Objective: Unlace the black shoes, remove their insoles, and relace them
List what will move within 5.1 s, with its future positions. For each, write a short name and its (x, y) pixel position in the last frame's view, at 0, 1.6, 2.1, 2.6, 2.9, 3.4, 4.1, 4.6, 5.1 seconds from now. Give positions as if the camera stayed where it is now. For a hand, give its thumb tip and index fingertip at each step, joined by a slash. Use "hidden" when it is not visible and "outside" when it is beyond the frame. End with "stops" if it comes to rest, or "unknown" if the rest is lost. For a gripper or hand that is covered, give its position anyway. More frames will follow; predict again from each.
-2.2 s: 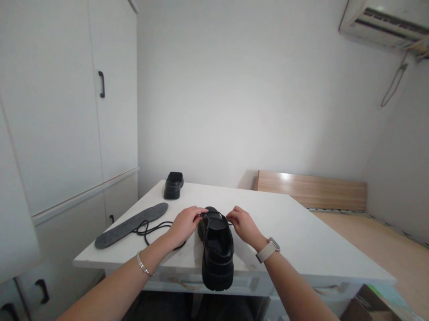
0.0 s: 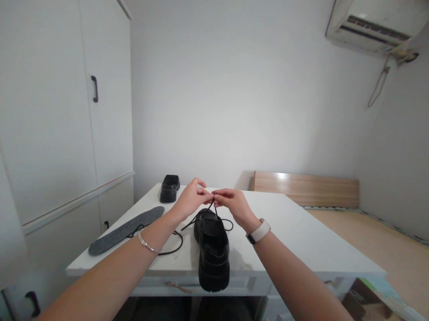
black shoelace: (212, 205) (217, 175) (214, 167) (221, 173) (221, 179) (211, 209) (211, 215) stops
left hand: (214, 194)/(208, 190) (212, 199)/(220, 218) (227, 220)/(222, 219) (225, 197)/(216, 186) (235, 155)/(232, 152) (177, 151)/(179, 151) (191, 205)/(192, 206) (196, 219)/(198, 221) (196, 220)/(199, 222)
right hand: (213, 196)/(212, 195) (223, 127)/(222, 127) (212, 102)/(209, 106) (235, 118)/(235, 116) (232, 119)/(232, 121) (273, 146)/(275, 149) (234, 218)/(232, 217) (224, 219)/(222, 221) (222, 220)/(219, 222)

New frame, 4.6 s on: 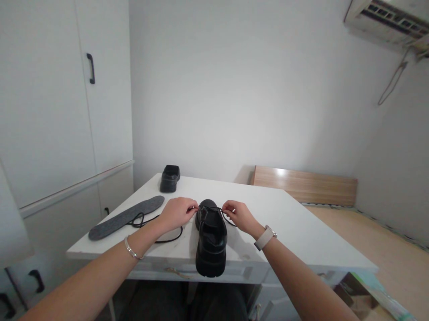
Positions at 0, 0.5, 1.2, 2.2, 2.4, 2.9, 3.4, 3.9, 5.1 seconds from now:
black shoelace: (210, 209) (210, 209) (211, 209) (215, 210) (219, 201) (221, 185) (217, 190) (212, 208) (211, 211)
left hand: (197, 209)/(198, 212) (196, 210)/(199, 213) (199, 210)/(201, 215) (209, 206)/(211, 209) (216, 176)/(217, 178) (232, 152)/(228, 156) (225, 160)/(225, 156) (154, 179)/(154, 178) (201, 213)/(204, 216)
right hand: (224, 211)/(222, 213) (223, 212)/(220, 213) (222, 212)/(218, 214) (219, 208)/(216, 212) (220, 183)/(220, 186) (224, 149)/(226, 151) (232, 159)/(233, 161) (275, 185)/(279, 193) (225, 216)/(221, 217)

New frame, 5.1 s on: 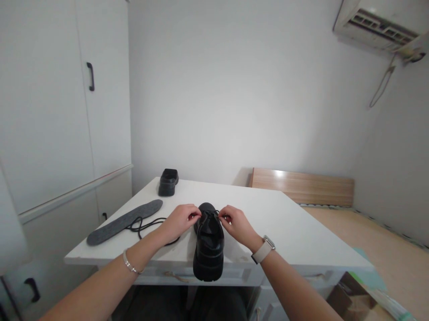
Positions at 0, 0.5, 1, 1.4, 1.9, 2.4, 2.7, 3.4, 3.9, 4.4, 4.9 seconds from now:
black shoelace: (209, 214) (211, 215) (213, 214) (217, 209) (217, 197) (214, 199) (211, 213) (211, 216) (214, 214) (213, 219) (211, 216)
left hand: (199, 216)/(202, 219) (205, 216)/(210, 214) (204, 214)/(208, 221) (208, 178)/(209, 180) (223, 182)/(219, 181) (221, 185)/(218, 181) (189, 186)/(189, 189) (202, 219)/(203, 223) (203, 219)/(200, 224) (206, 222)/(209, 221) (205, 216)/(207, 223)
right hand: (223, 219)/(219, 220) (216, 220)/(213, 217) (217, 216)/(213, 219) (225, 186)/(221, 187) (220, 178)/(218, 178) (220, 183)/(220, 185) (238, 191)/(241, 196) (223, 219)/(221, 220) (222, 218)/(220, 220) (218, 223)/(213, 219) (217, 217)/(214, 221)

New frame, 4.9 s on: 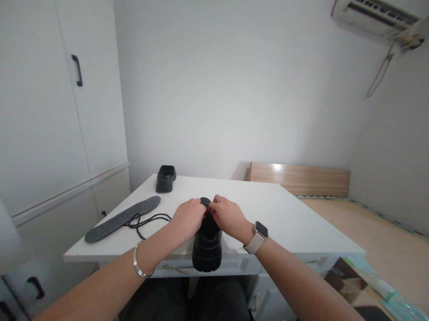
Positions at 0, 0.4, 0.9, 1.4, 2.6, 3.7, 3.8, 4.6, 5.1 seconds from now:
black shoelace: (208, 210) (212, 200) (212, 206) (212, 204) (212, 204) (215, 213) (215, 214) (209, 214) (267, 193)
left hand: (202, 211)/(204, 217) (214, 189)/(213, 192) (211, 202)/(213, 206) (197, 204)/(194, 207) (212, 203)/(211, 209) (216, 209)/(214, 209) (215, 209)/(213, 209) (205, 214)/(200, 221) (179, 213)/(178, 215)
right hand: (214, 211)/(211, 214) (212, 189)/(214, 189) (211, 192)/(209, 200) (222, 198)/(224, 203) (227, 196)/(227, 200) (211, 207)/(210, 207) (211, 209)/(210, 208) (214, 210)/(213, 208) (200, 269)/(203, 247)

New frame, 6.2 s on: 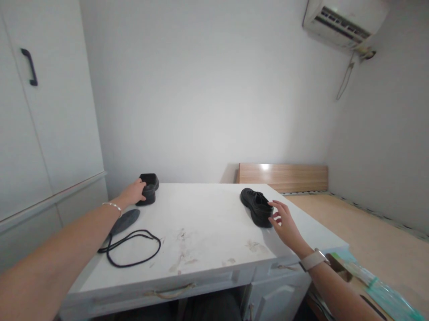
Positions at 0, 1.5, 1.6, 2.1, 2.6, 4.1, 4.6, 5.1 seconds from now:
black leather shoe: (148, 188) (195, 240) (195, 240) (195, 240) (201, 236) (214, 266) (210, 266) (189, 266)
gray insole: (123, 224) (95, 237) (99, 230) (213, 197) (240, 214) hidden hidden hidden
left hand: (144, 196)/(146, 189) (115, 216)/(112, 212) (120, 205)/(117, 202) (200, 210)/(196, 210) (203, 208)/(208, 209) (204, 255)/(206, 221) (204, 241)/(208, 217) (196, 219)/(204, 214)
right hand: (271, 218)/(267, 206) (229, 260)/(220, 271) (223, 259)/(213, 265) (212, 227)/(214, 218) (239, 222)/(235, 223) (224, 254)/(215, 253) unknown

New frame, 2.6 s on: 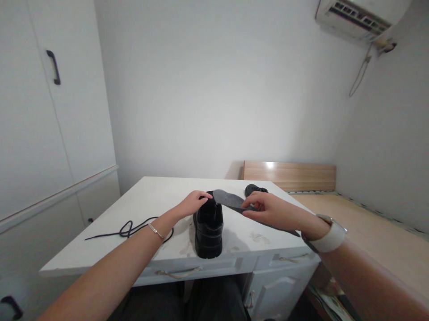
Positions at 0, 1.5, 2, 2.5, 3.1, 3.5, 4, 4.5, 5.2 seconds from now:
black leather shoe: (208, 225) (223, 245) (220, 244) (203, 242) stops
black shoelace: (134, 229) (134, 229) (134, 229) (134, 229) (146, 232) (162, 232) (183, 227) (189, 214) (194, 183)
left hand: (211, 200)/(215, 202) (212, 240)/(214, 211) (213, 228)/(216, 208) (204, 209)/(212, 205) (137, 229)/(136, 230) (170, 217)/(168, 222) (167, 216)/(165, 223) (146, 210)/(150, 205) (103, 194)/(112, 181)
right hand: (244, 212)/(241, 213) (230, 241)/(222, 240) unknown

